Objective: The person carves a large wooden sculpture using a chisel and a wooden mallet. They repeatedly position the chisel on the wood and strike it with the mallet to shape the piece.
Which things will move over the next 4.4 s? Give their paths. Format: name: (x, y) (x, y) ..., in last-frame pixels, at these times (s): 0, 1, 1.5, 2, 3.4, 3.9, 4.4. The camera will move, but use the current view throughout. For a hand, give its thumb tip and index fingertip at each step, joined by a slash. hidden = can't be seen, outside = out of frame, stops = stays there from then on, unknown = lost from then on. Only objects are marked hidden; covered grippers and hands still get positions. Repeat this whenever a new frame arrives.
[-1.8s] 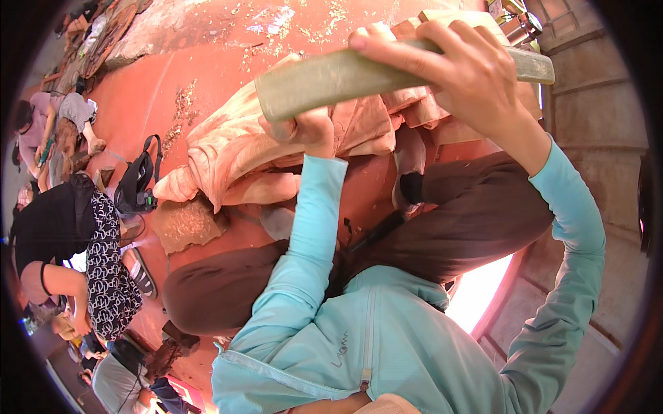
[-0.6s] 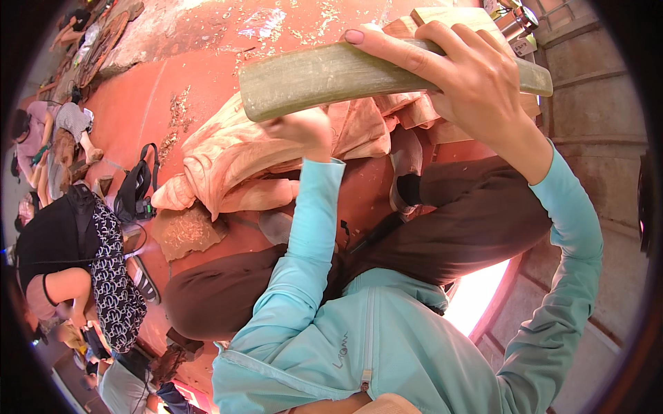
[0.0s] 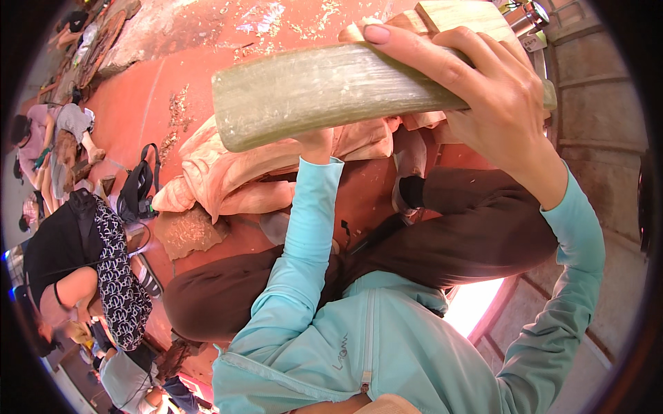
long green wooden mallet: (388, 85) (375, 80) (399, 84) (374, 99) (462, 65) (460, 77) (419, 72)
wooden-handled chisel: hidden (282, 128) (287, 131) (291, 135) (290, 84) (274, 101) (300, 105)
left hand: (311, 88)/(300, 84) (289, 91)/(288, 92) (303, 90)/(290, 82) (301, 94)/(304, 98) (319, 79)/(305, 79) (284, 71)/(284, 90) (308, 73)/(310, 77)
right hand: (421, 99)/(376, 39) (430, 78)/(357, 41) (386, 70)/(306, 90) (397, 87)/(315, 82) (478, 90)/(471, 12) (471, 107)/(458, 15) (427, 86)/(390, 27)

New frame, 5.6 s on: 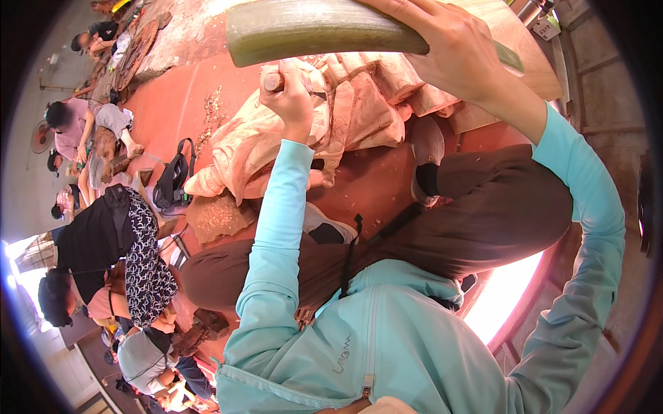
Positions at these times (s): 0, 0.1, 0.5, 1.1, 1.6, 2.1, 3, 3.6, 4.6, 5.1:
long green wooden mallet: (378, 29) (371, 25) (413, 15) (384, 27) (385, 52) (393, 50) (387, 52) (379, 77) (392, 65) (389, 77)
wooden-handled chisel: (282, 85) (285, 87) (302, 78) (288, 91) (311, 94) (303, 96) (297, 110) hidden (290, 133) (316, 136)
left hand: (283, 59)/(287, 77) (291, 59)/(293, 77) (308, 54)/(310, 71) (293, 62)/(295, 84) (320, 67)/(323, 77) (313, 70)/(315, 83) (302, 80)/(305, 99) (317, 94)/(317, 92) (293, 100)/(302, 122) (322, 102)/(323, 104)
right hand: (397, 58)/outside (397, 52)/outside (408, 20)/outside (405, 45)/outside (410, 50)/(347, 20) (401, 46)/(347, 12) (402, 64)/(344, 13) (395, 61)/(351, 45) (397, 58)/(338, 41) (398, 57)/(338, 69)

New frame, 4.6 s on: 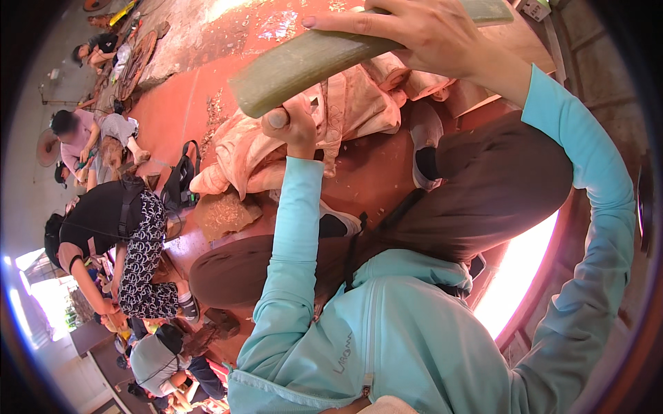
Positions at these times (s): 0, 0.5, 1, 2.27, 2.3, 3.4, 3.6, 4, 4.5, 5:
long green wooden mallet: (368, 41) (367, 53) (363, 38) outside outside outside outside outside (346, 3) outside
wooden-handled chisel: (284, 119) (310, 122) (273, 114) (281, 68) (283, 66) (289, 68) (292, 67) (272, 54) (283, 46) (280, 46)
left hand: (284, 88)/(295, 108) (314, 90)/(315, 91) (272, 85)/(284, 105) (284, 44)/(290, 63) (288, 42)/(293, 61) (296, 45)/(300, 65) (293, 42)/(296, 64) (274, 30)/(281, 49) (292, 26)/(295, 43) (288, 26)/(291, 43)
right hand: (374, 36)/(313, 24) (375, 35)/(317, 49) (375, 39)/(312, 20) (376, 10)/outside (377, 7)/outside (343, 6)/outside (335, 7)/outside outside (369, 4)/outside (370, 3)/outside

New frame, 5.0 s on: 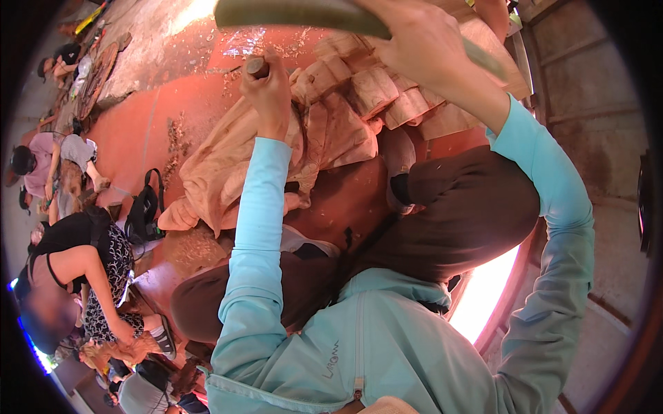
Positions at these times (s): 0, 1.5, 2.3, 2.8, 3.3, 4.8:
long green wooden mallet: (357, 19) (363, 26) (392, 12) (347, 13) outside outside
wooden-handled chisel: (260, 71) (272, 68) (242, 106) (244, 61) (263, 59) (248, 63)
left hand: (271, 49)/(273, 69) (282, 51)/(285, 73) (251, 75)/(264, 100) (245, 33)/(250, 54) (273, 38)/(271, 58) (248, 36)/(250, 57)
right hand: (376, 36)/outside (365, 36)/outside (401, 34)/outside (368, 32)/outside (368, 2)/outside outside

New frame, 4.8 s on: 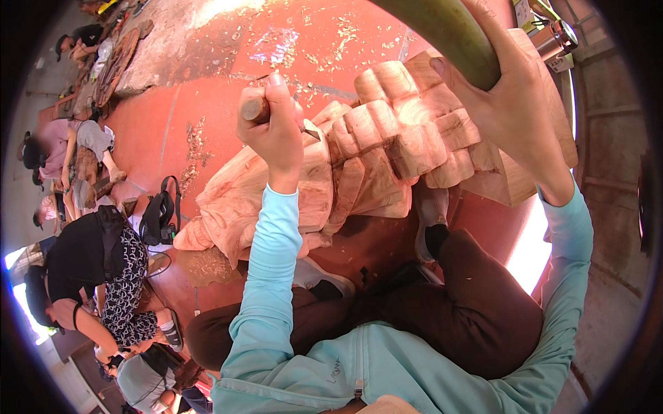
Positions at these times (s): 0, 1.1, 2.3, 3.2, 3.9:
long green wooden mallet: (461, 39) (410, 70) (392, 42) (473, 68) (504, 76)
wooden-handled chisel: (271, 116) (294, 91) (315, 68) (345, 59) (281, 153)
left hand: (271, 77)/(274, 106) (315, 66)/(312, 87) (324, 62)/(319, 73) (350, 71)/(333, 74) (355, 176)/(343, 142)
right hand: (443, 45)/outside (441, 80)/(397, 32) (443, 59)/(387, 7) (486, 113)/(480, 72) (506, 112)/(505, 90)

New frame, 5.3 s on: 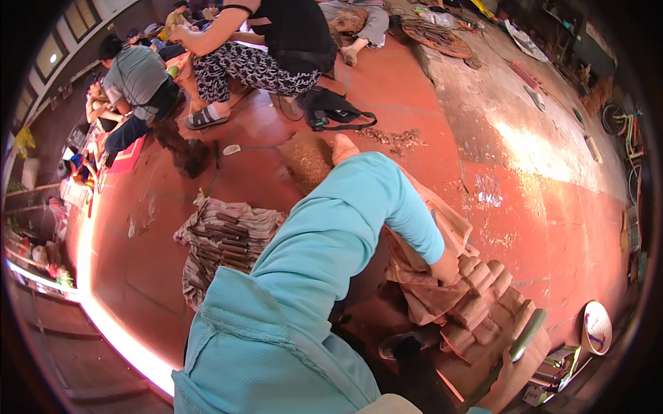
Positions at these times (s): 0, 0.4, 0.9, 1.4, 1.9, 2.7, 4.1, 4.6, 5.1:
long green wooden mallet: (521, 345) (534, 314) (541, 252) (533, 243) (525, 234) (539, 268) (522, 234) stops
wooden-handled chisel: hidden (519, 229) (499, 215) (497, 221) (494, 222) (490, 220) (503, 217) stops
left hand: (436, 278)/(441, 276) (528, 241)/(524, 231) (515, 203)/(504, 208) (513, 211)/(503, 214) (508, 216)/(501, 217) (508, 219)/(500, 219) (506, 226)/(502, 226) stops
right hand: (507, 352)/(515, 346) (525, 331)/(542, 312) (538, 250)/(546, 235) (541, 236)/(549, 222) (528, 244)/(534, 220) (535, 239)/(539, 216) (526, 245)/(534, 232) (515, 249)/(525, 232) (514, 250)/(525, 234)

